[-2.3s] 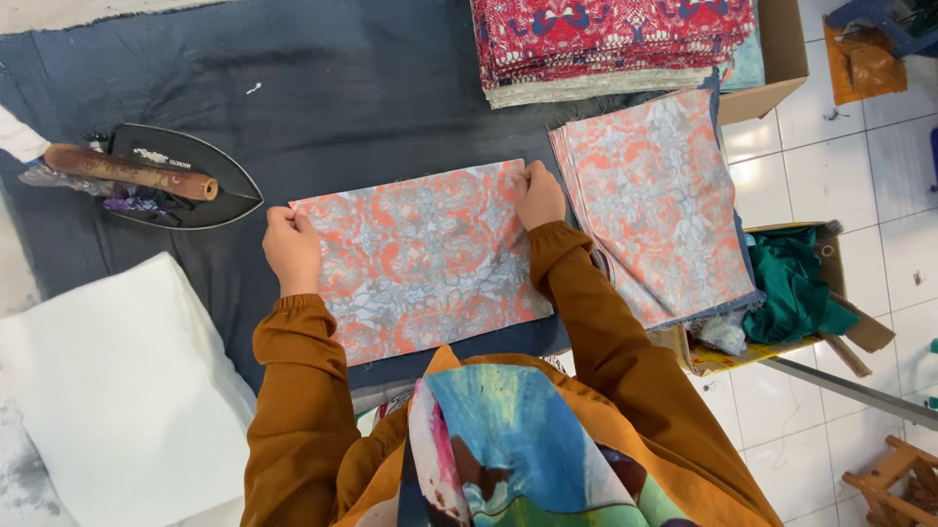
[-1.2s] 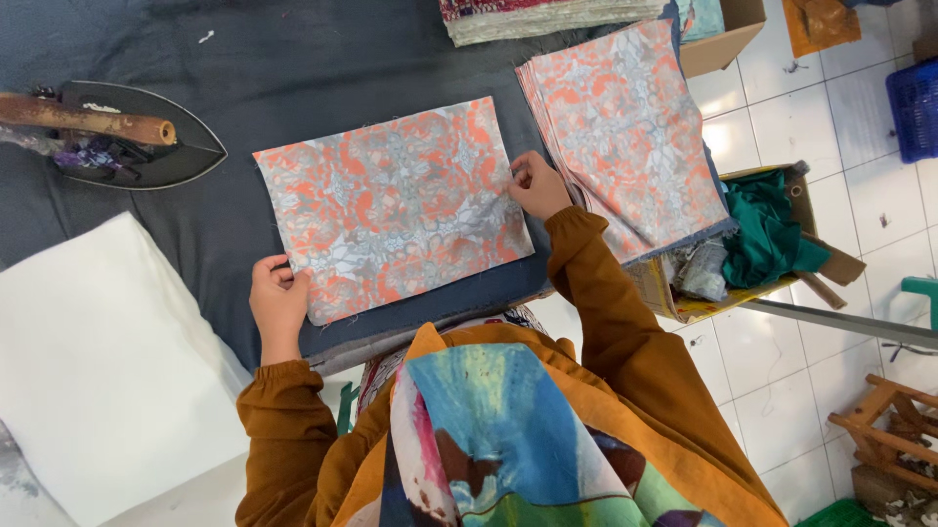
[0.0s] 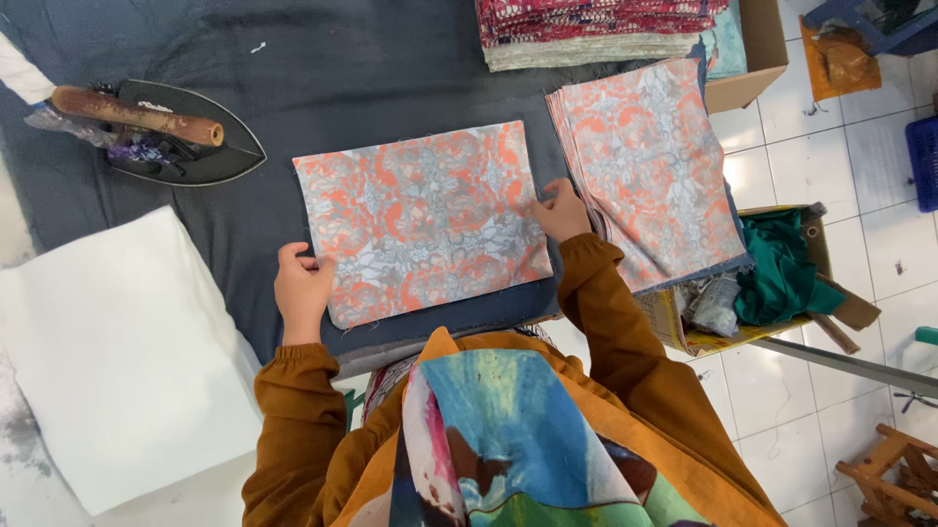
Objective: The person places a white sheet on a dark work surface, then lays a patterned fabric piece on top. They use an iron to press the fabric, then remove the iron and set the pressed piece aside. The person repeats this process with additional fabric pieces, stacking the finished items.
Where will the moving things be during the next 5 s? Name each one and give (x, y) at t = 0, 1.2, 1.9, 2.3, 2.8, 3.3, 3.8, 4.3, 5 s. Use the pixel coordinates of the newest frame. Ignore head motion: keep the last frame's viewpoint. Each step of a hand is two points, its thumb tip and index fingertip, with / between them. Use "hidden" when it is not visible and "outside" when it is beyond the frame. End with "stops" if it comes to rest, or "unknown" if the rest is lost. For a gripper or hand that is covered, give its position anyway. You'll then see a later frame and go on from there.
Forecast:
black iron with wooden handle: (173, 133) (173, 133) (177, 110) (222, 107) (373, 196) (340, 180) (384, 189) (328, 312) (407, 139)
left hand: (330, 258)/(303, 245) (362, 218)/(329, 184) (177, 101)/(168, 75) (224, 68)/(180, 39) (414, 203)/(399, 153) (357, 172)/(336, 148) (388, 204)/(386, 182) (343, 330)/(339, 319) (429, 145)/(419, 116)
right hand: (532, 205)/(551, 189) (492, 215)/(498, 173) (483, 165)/(487, 122) (479, 161)/(482, 120) (480, 158)/(483, 117) (482, 159)/(486, 119) (489, 158)/(482, 125) (490, 156)/(491, 119) (514, 298)/(501, 272)

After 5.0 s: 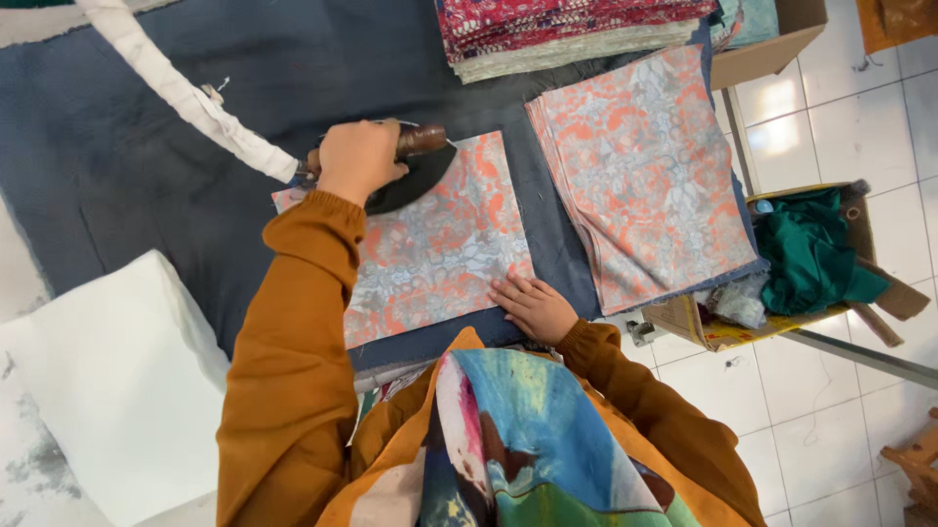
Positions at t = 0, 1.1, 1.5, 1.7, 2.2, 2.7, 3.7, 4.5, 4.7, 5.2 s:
black iron with wooden handle: (384, 164) (459, 161) (463, 192) (495, 261) (451, 309) (291, 215) (161, 168) stops
orange and grey patterned fabric piece: (415, 242) (415, 242) (415, 242) (415, 242) (415, 242) (415, 242) (408, 257) (420, 287) (473, 259) outside
left hand: (402, 173)/(388, 145) (476, 164)/(467, 141) (480, 196)/(467, 169) (514, 274)/(507, 257) (474, 332)/(464, 308) (311, 211)/(281, 188) (320, 319)/(288, 302) (316, 314)/(324, 285) (415, 231)/(433, 203) outside
right hand: (507, 318)/(491, 293) (528, 319)/(519, 303) (536, 322)/(528, 305) (589, 322)/(587, 306) (550, 310)/(548, 299) (512, 315)/(508, 302) (526, 300)/(539, 278) (523, 293)/(531, 280) (521, 299)/(527, 286) (558, 299)/(561, 283)

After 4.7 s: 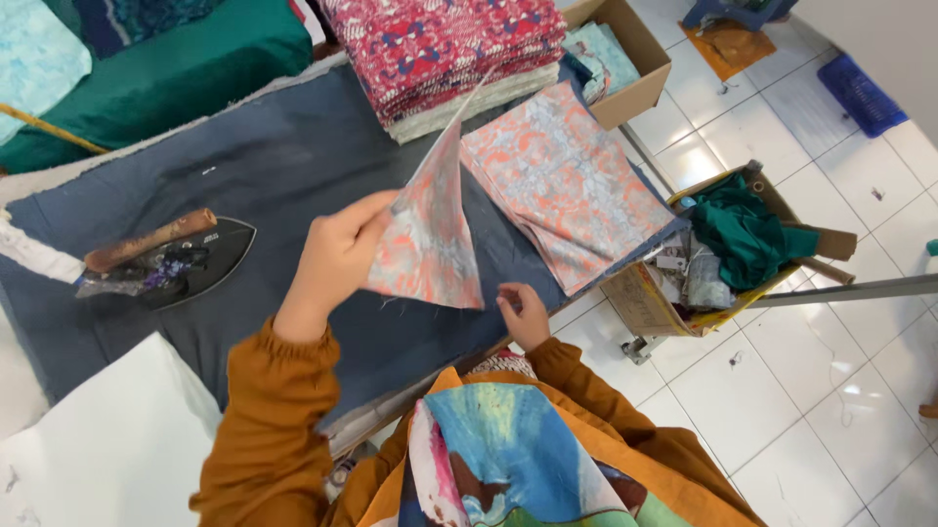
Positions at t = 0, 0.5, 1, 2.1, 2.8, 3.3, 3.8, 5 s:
orange and grey patterned fabric piece: (429, 227) outside outside (445, 16) stops
white rectangular sheet: (117, 446) (117, 446) (117, 446) (140, 457) (378, 270) (374, 276) (396, 253) (396, 253)
left hand: (382, 218)/(390, 196) outside (354, 62)/(360, 54) (168, 431)/(167, 448) (428, 325)/(417, 306) (314, 344)/(289, 349) (324, 341)/(300, 337) (442, 245)/(437, 237)
right hand: (500, 300)/(502, 289) (532, 292)/(530, 280) (538, 288)/(536, 276) (441, 335)/(433, 325) (473, 216)/(458, 235) (452, 237)/(456, 224) (672, 142)/(681, 140) outside

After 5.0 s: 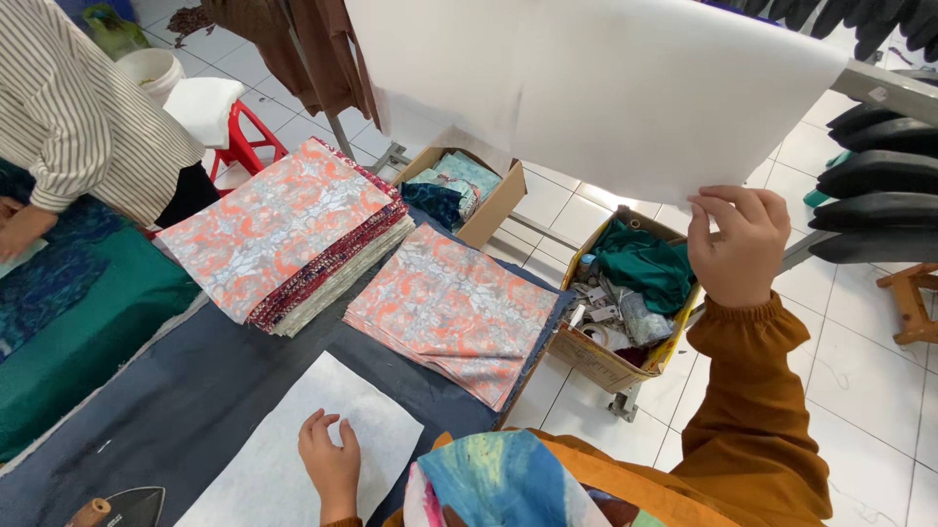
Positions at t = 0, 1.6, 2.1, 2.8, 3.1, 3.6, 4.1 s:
left hand: (344, 423)/(336, 418) (362, 455)/(355, 452) (475, 281)/(480, 268) (634, 167)/(623, 165) (649, 182)/(638, 181) (629, 142)/(611, 146) (642, 202)/(638, 171)

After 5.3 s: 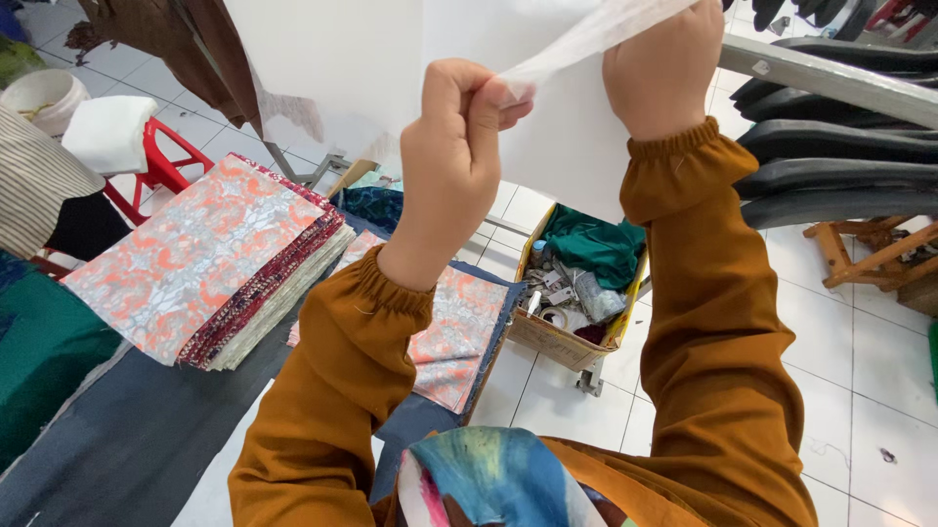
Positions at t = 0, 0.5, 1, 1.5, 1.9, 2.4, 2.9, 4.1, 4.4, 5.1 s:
thin translucent white sheet: (586, 41) (273, 237) (168, 496) outside outside outside outside (271, 518) stops
left hand: (493, 87)/(488, 92) (1, 461)/outside (227, 516)/outside outside outside outside outside outside outside outside
right hand: (635, 32)/(638, 14) (595, 44)/(637, 24) (372, 436)/(361, 360) (280, 456)/(237, 444) outside (389, 420)/(377, 406) (351, 406)/(349, 410) (295, 387)/(306, 383) (299, 384)/(312, 378) (354, 408)/(356, 386)

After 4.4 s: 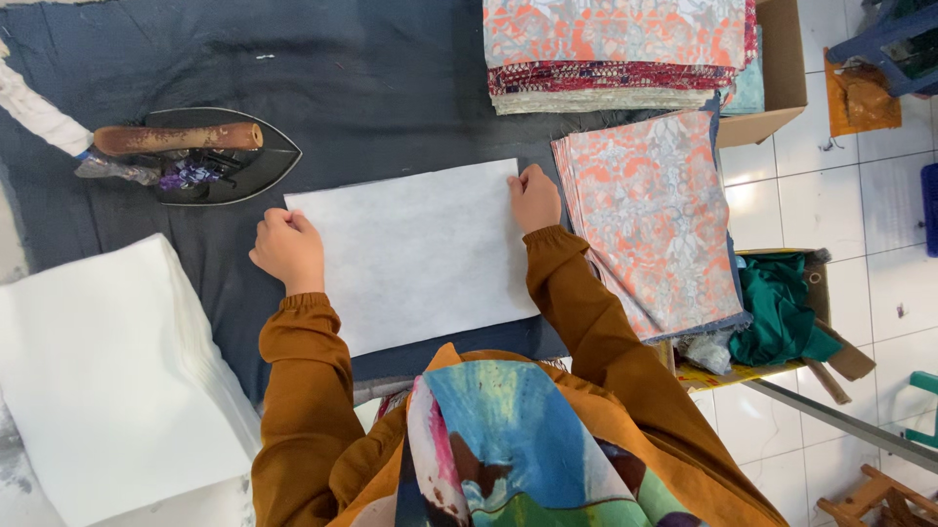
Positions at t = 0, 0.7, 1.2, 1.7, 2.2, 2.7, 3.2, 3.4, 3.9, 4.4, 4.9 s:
thin translucent white sheet: (413, 256) (417, 268) (417, 270) (420, 277) (421, 282) (427, 271) stops
orange and grey patterned fabric piece: (651, 224) (651, 224) (651, 224) (651, 224) (651, 224) (651, 224) (653, 233) (648, 233) (652, 237) (510, 438) (406, 431)
left hand: (297, 214)/(292, 221) (318, 303)/(291, 295) (328, 344)/(303, 333) (329, 344)/(300, 332) (368, 297)/(334, 265) (338, 329)/(301, 301) (361, 339)/(333, 307) (365, 339)/(343, 308) (392, 337)/(380, 305) (473, 437)/(487, 415) (328, 462)/(322, 425)
right hand: (512, 177)/(523, 185) (528, 250)/(545, 235) (534, 287)/(550, 260) (537, 282)/(552, 255) (481, 270)/(494, 228) (590, 263)/(604, 248) (589, 295)/(607, 283) (607, 290)/(615, 283) (662, 283)/(667, 274) (553, 493)/(548, 481) (544, 461)/(549, 435)

